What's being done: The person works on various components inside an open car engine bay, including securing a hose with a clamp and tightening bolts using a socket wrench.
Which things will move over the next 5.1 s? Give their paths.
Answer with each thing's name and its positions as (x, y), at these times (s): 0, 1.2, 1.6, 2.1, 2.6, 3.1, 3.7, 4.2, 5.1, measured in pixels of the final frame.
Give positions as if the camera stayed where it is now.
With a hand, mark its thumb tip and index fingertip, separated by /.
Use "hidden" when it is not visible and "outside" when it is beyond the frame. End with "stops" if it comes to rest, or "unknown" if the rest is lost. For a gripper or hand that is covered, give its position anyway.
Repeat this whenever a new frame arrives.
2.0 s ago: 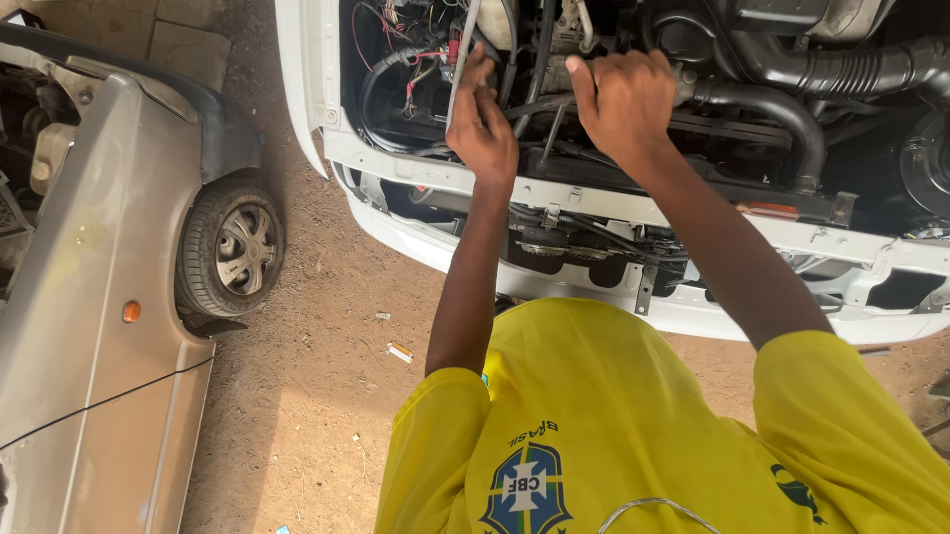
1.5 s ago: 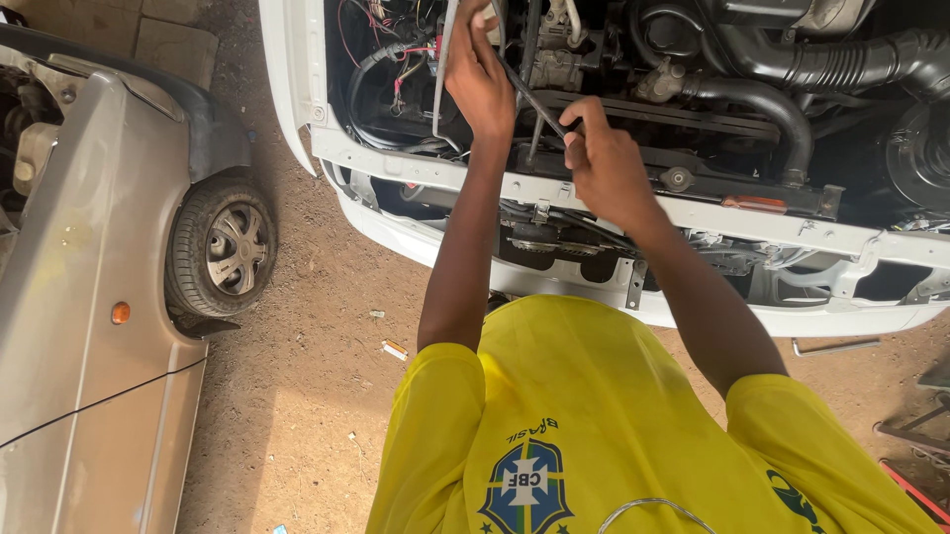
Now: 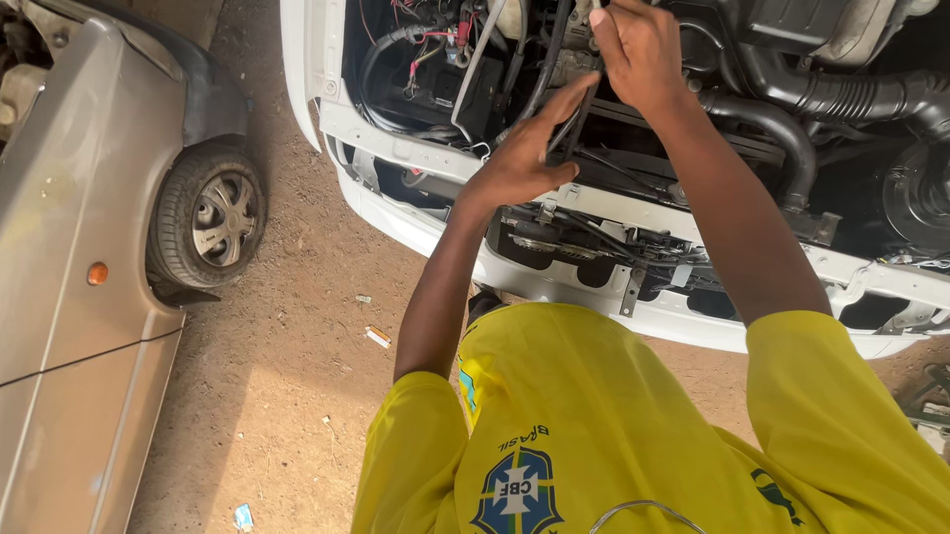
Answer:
dark metal T-handle socket wrench: (588, 92) (606, 120) (600, 106) (577, 118) (573, 112) (566, 120) (538, 108) (545, 117) (533, 122)
left hand: (569, 172)/(590, 73) (554, 114)/(546, 93) (551, 42)/(544, 60) (547, 37)/(542, 49) (522, 79)/(502, 33) (517, 94)/(477, 34) (510, 67)/(503, 44) (509, 45)/(493, 20) (525, 78)/(529, 45)
right hand: (599, 13)/(611, 49) (653, 86)/(656, 125) (601, 124)/(634, 103) (596, 130)/(623, 137) (579, 144)/(589, 156) (576, 130)/(595, 155) (562, 102)/(558, 147) (561, 113)/(579, 155) (548, 139)/(558, 175)

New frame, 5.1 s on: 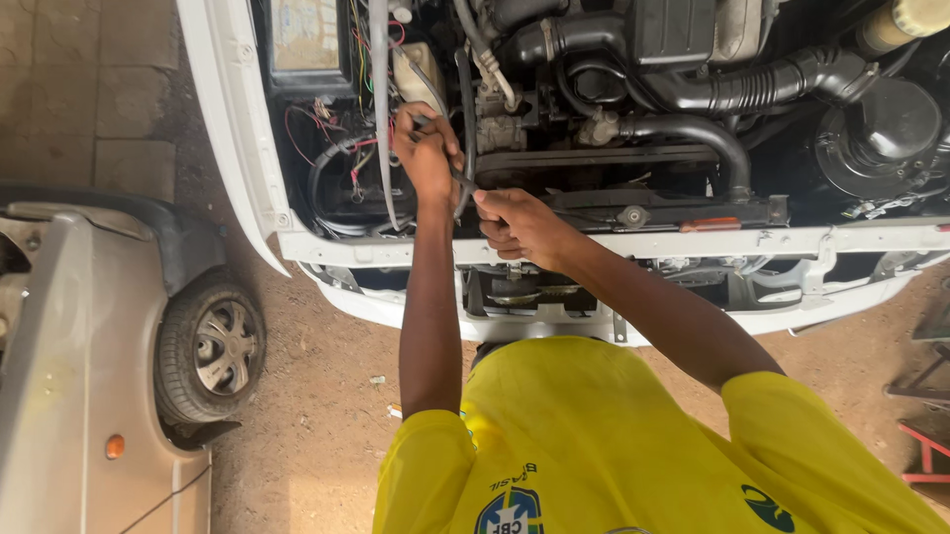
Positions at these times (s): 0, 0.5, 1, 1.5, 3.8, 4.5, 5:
dark metal T-handle socket wrench: (462, 178) (460, 163) (625, 240) (794, 218) (722, 5) outside (724, 17)
left hand: (440, 140)/(433, 113) (469, 190)/(491, 210) (572, 205)/(563, 230) (636, 278)/(627, 253) unknown
right hand: (481, 191)/(502, 218) (489, 203)/(498, 198) (625, 266)/(642, 254) (785, 238)/(801, 236) outside/(760, 12) outside/(768, 10) (741, 1)/(747, 28)

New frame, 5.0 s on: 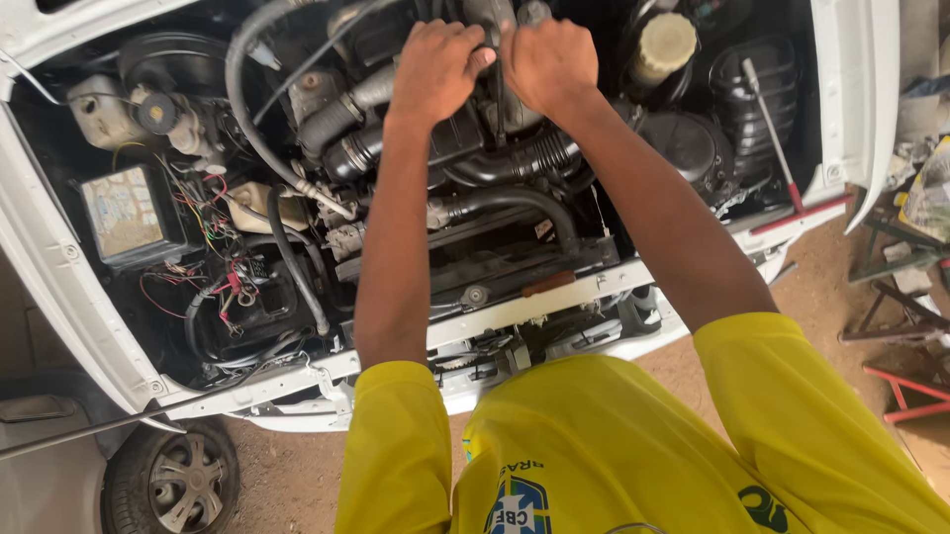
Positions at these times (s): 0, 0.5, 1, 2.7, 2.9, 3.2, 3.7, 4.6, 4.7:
dark metal T-handle socket wrench: (497, 67) (493, 91) (532, 111) (520, 97) (522, 84) (519, 87) (517, 103) (514, 99) (514, 87)
left hand: (494, 52)/(478, 42) (488, 112)/(469, 108) (537, 118)/(513, 89) (527, 96)/(524, 85) (529, 102)/(523, 92) (533, 107)/(524, 88) (525, 104)/(519, 87) (523, 114)/(514, 109) (519, 115)/(512, 107)
right hand: (509, 46)/(529, 66) (498, 77)/(514, 87) (514, 76)/(519, 80) (546, 62)/(561, 72) (537, 65)/(556, 69) (526, 68)/(533, 65) (514, 62)/(524, 52) (514, 67)/(513, 54) (504, 76)/(531, 60)

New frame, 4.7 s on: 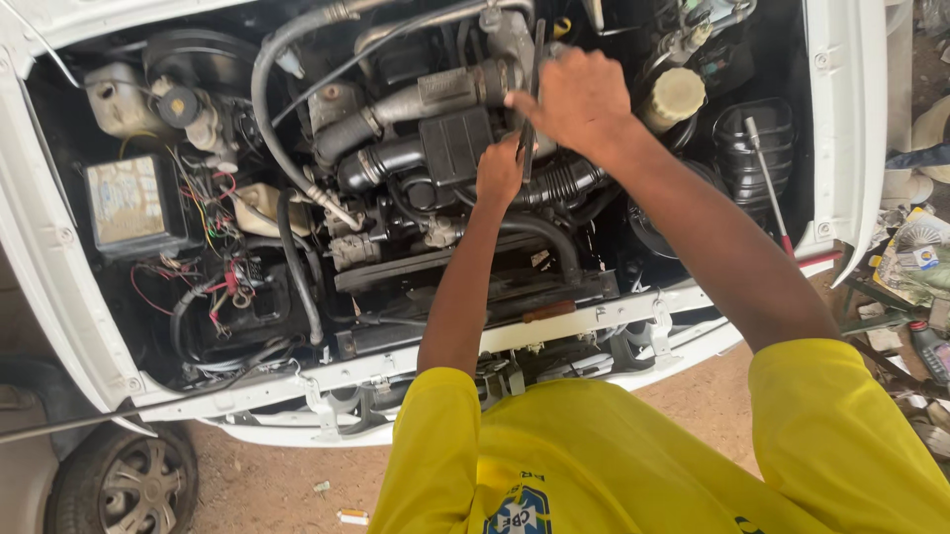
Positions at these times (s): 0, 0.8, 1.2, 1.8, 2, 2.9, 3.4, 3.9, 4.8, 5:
dark metal T-handle socket wrench: (530, 119) (526, 130) (524, 104) (535, 121) (527, 122) (540, 124) (545, 119) (590, 111) (599, 345) (583, 372)
left hand: (532, 146)/(525, 138) (530, 147)/(520, 143) (529, 146)/(518, 136) (537, 148)/(524, 139) (538, 146)/(532, 145) (539, 144)/(534, 144) (537, 144)/(530, 130) (530, 144)/(525, 127) (489, 347)/(493, 342) (480, 376)/(482, 368)
right hand: (524, 107)/(549, 95) (544, 114)/(519, 113) (555, 95)/(528, 77) (554, 110)/(538, 89) (544, 104)/(528, 97) (535, 110)/(563, 78) (552, 92)/(552, 91) (632, 101)/(625, 95) (650, 348)/(656, 345) (622, 379)/(627, 373)

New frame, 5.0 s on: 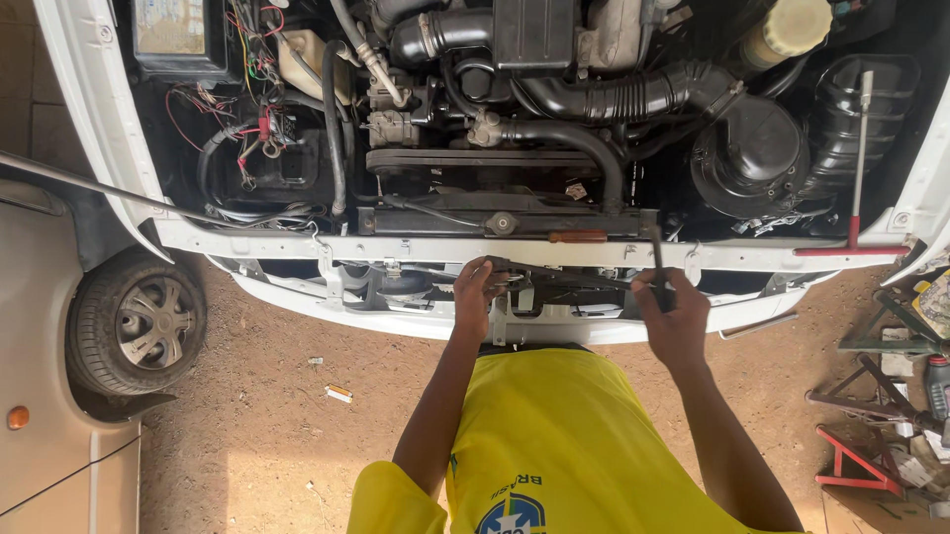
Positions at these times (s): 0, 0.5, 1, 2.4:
dark metal T-handle socket wrench: (594, 279) (558, 287) (693, 61) outside
left hand: (487, 265)/(490, 260) (463, 262)/(461, 254) (576, 196)/(571, 170) (605, 231)/(605, 198)
right hand: (636, 284)/(642, 281) (589, 307)/(598, 295) (693, 75)/(714, 69) outside

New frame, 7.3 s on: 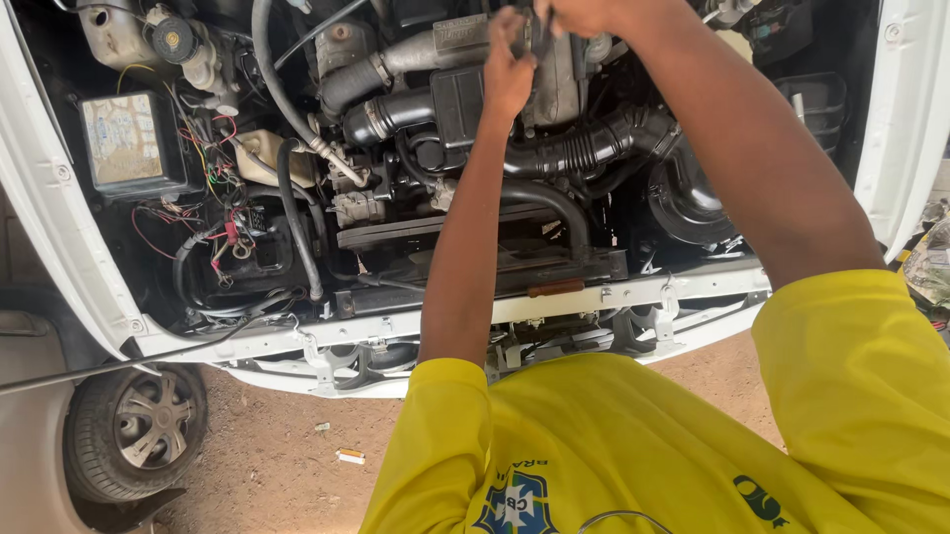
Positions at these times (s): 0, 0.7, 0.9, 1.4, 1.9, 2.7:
left hand: (531, 44)/(519, 17) (558, 59)/(554, 50) (561, 66)/(544, 50) (556, 63)/(559, 41) (561, 61)/(546, 53) (560, 72)/(545, 55)

